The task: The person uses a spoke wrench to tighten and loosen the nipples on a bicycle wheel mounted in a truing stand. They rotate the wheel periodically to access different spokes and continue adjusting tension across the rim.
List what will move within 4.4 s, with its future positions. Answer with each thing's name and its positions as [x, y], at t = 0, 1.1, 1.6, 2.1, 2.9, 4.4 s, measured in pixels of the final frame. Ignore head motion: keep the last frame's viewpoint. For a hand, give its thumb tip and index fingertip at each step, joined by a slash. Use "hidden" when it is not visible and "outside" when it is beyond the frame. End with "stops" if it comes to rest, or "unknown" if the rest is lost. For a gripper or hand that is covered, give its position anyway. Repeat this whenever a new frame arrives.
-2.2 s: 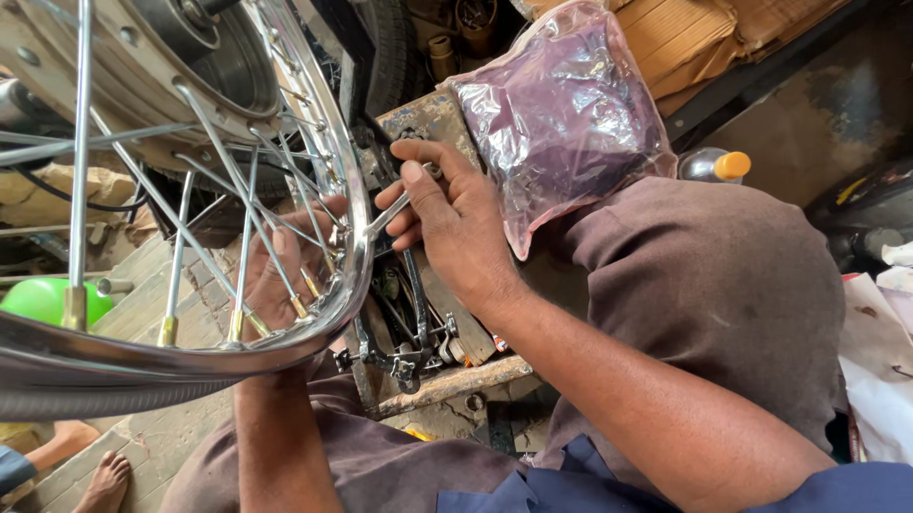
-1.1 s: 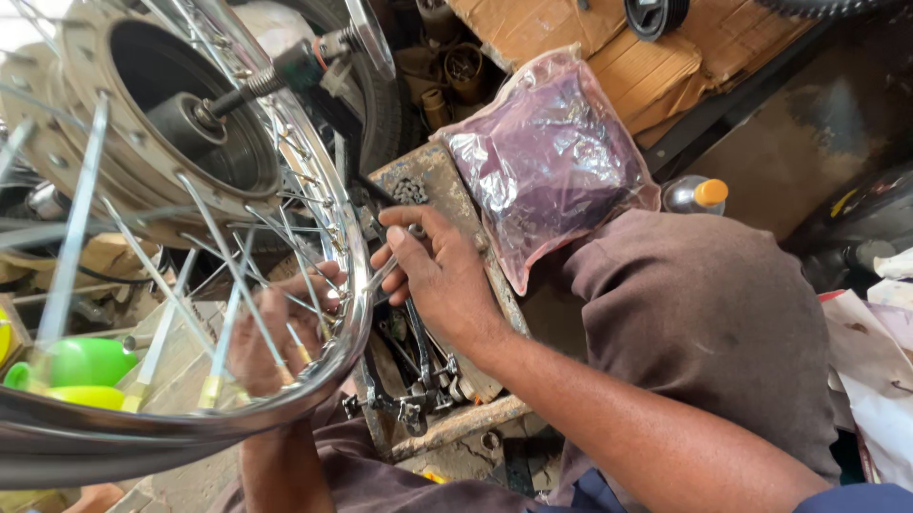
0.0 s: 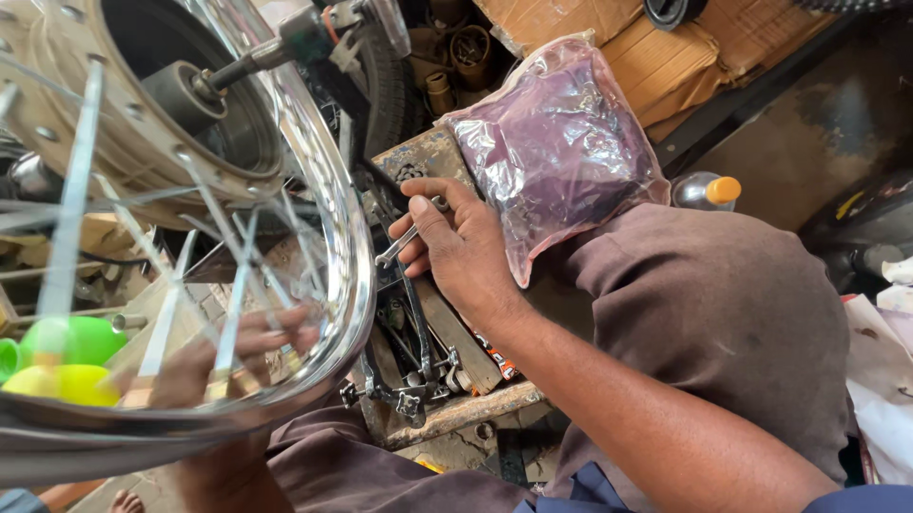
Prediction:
chrome spoked wheel: [150, 143] [139, 168] [69, 157] [114, 126] [165, 55] outside
small metal spoke wrench: [408, 235] [427, 221] [437, 224] [464, 202] hidden hidden
left hand: [252, 387]/[269, 343] [263, 285]/[298, 222] outside outside [107, 174]/[35, 86] [134, 117]/[158, 41]
right hand: [417, 201]/[405, 190] [436, 187]/[425, 175] [432, 189]/[426, 178] [452, 157]/[444, 149] [344, 69]/[349, 34] outside

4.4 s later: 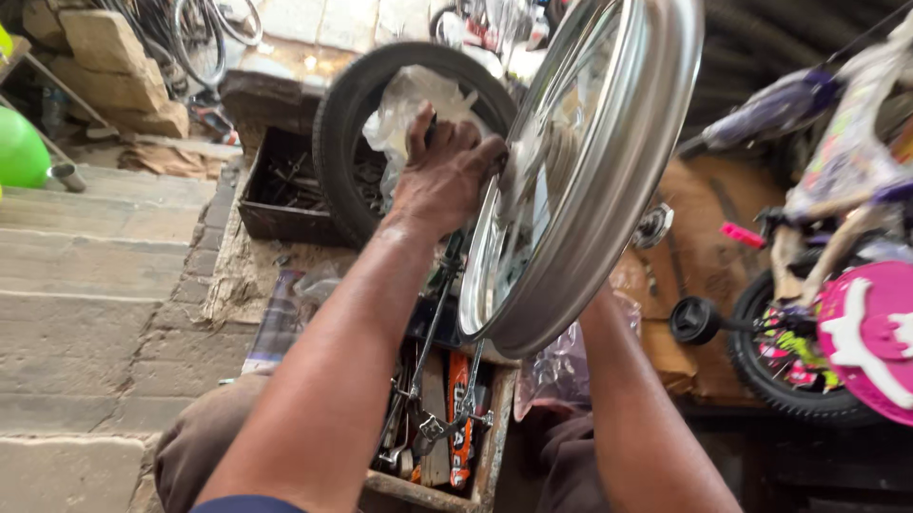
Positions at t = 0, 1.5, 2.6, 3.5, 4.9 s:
chrome spoked wheel: [578, 168] [534, 178] [500, 182] [493, 187] [511, 196]
left hand: [455, 167]/[507, 159] [469, 189]/[485, 163] [465, 343]/[463, 335] [464, 344]/[461, 338] [478, 354]/[456, 316]
right hand: [566, 187]/[550, 173] [527, 168]/[526, 153] [483, 300]/[502, 302] stops

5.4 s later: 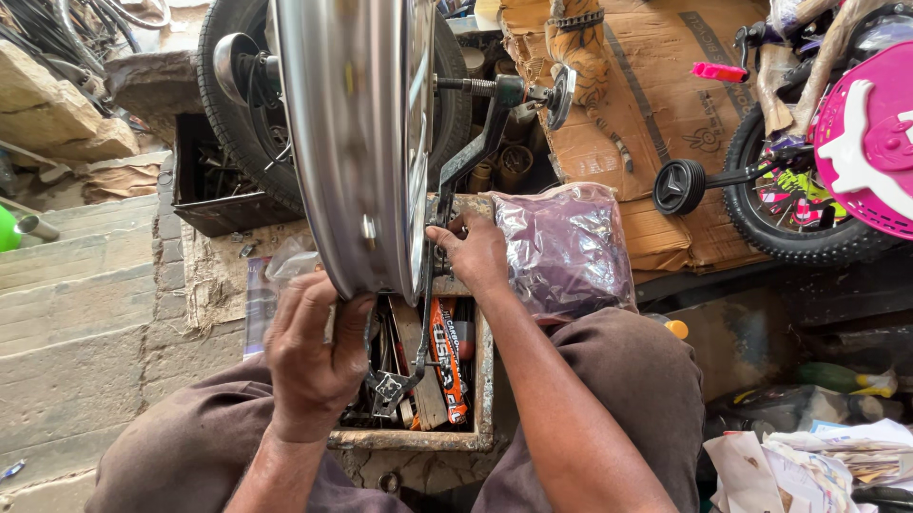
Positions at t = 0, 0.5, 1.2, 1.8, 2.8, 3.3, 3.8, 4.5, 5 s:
chrome spoked wheel: [357, 114] [357, 118] [342, 96] [325, 90] [328, 100] [316, 96] [312, 94] [382, 94] [368, 65]
small metal spoke wrench: hidden hidden [459, 238] [431, 274] [417, 273] [447, 258] [405, 282] hidden hidden
left hand: [369, 294]/[361, 279] [379, 295]/[382, 294] [372, 296]/[377, 291] [366, 304]/[375, 284] [362, 306]/[366, 283] [329, 293]/[353, 280] [371, 312]/[370, 281] [395, 288]/[390, 279] [348, 90]/[356, 111]
right hand: [424, 232]/[450, 234] [425, 232]/[457, 220] [447, 235]/[451, 220] [451, 257]/[438, 238] [437, 253]/[427, 222] [450, 248]/[452, 232] [408, 286]/[399, 280] [409, 271]/[409, 275] [393, 176]/[397, 214]

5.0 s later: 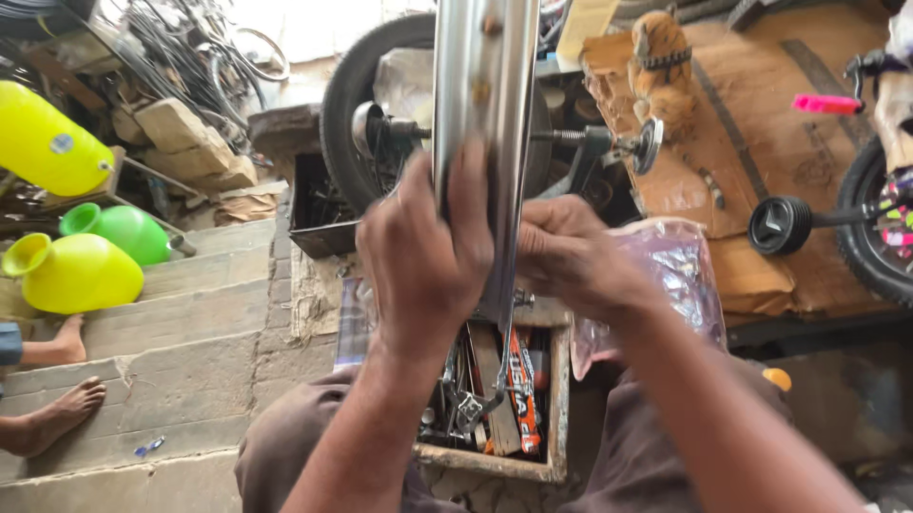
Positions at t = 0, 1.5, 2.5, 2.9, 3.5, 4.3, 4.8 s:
chrome spoked wheel: [485, 135] [477, 140] [461, 151] [448, 150] [437, 159] [443, 148] [432, 152]
small metal spoke wrench: hidden hidden hidden [514, 290] [516, 291] [519, 293] [495, 289]
left hand: [470, 158]/[469, 170] [432, 210]/[437, 220] [426, 233]/[442, 253] [443, 320]/[450, 315] [456, 326]/[459, 336] [436, 305]/[449, 321] [460, 330]/[456, 284]
right hand: [494, 221]/[495, 252] [480, 278]/[454, 285] [473, 294]/[462, 303] [521, 297]/[510, 288] [516, 304]/[499, 293] [534, 323]/[530, 303] [509, 314]/[501, 305]

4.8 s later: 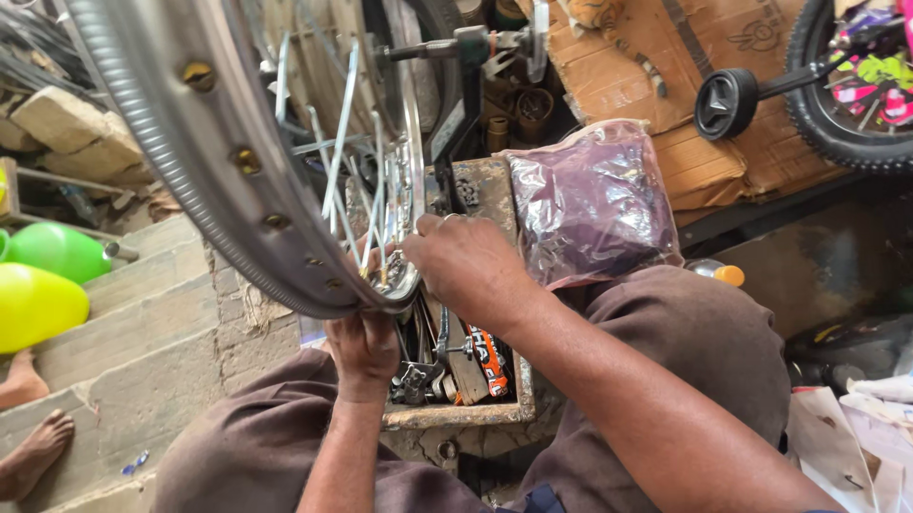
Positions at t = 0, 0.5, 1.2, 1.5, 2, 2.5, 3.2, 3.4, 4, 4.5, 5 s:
chrome spoked wheel: [278, 93] [282, 95] [277, 74] [275, 78] [302, 94] [270, 78] [278, 79] [286, 89] [290, 96] [301, 94] [290, 93]
small metal spoke wrench: [411, 241] [403, 240] [407, 251] [409, 255] hidden hidden [431, 267] [449, 238] [425, 243] [446, 229] [457, 246]
left hand: [367, 300]/[364, 245] [368, 294]/[375, 259] [266, 264]/[312, 265] [345, 298]/[363, 286] [375, 286]/[390, 295] [150, 7]/[241, 132] [338, 297]/[360, 298] [336, 300]/[364, 301] [366, 302]/[377, 282] [360, 293]/[375, 283] [347, 311]/[363, 292]
right hand: [432, 265]/[422, 258] [414, 260]/[415, 254] [427, 279]/[409, 260] [428, 267]/[429, 268] [424, 272]/[431, 257] [375, 250]/[369, 251] [466, 289]/[464, 284] [484, 250]/[479, 248] [443, 261]/[443, 256] [460, 210]/[453, 201] [485, 228]/[479, 214]

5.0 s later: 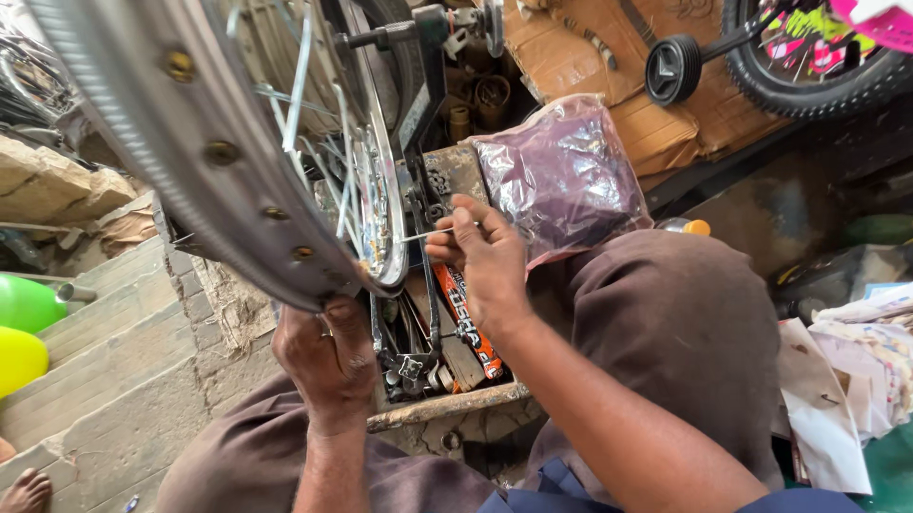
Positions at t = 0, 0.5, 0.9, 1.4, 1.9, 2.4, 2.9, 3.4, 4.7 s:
chrome spoked wheel: [250, 86] [237, 82] [232, 75] [235, 89] [247, 90] [239, 92] [245, 99] [245, 86] [243, 80]
small metal spoke wrench: [435, 232] [409, 243] [380, 239] [414, 235] [385, 239] [415, 221] [402, 230] [429, 224] [414, 226]
left hand: [337, 302]/[348, 285] [344, 282]/[362, 286] [300, 300]/[334, 303] [364, 281]/[353, 232] [301, 298]/[335, 329] [335, 292]/[350, 277] [341, 290]/[357, 293] [337, 285]/[345, 265] [341, 291]/[347, 269]
right hand: [461, 210]/[453, 198] [424, 243]/[420, 221] [381, 209]/[370, 198] [429, 224]/[428, 203] [388, 207]/[375, 193] [423, 197]/[416, 194] [393, 223]/[392, 224] [446, 203]/[434, 199] [430, 199]/[418, 192]

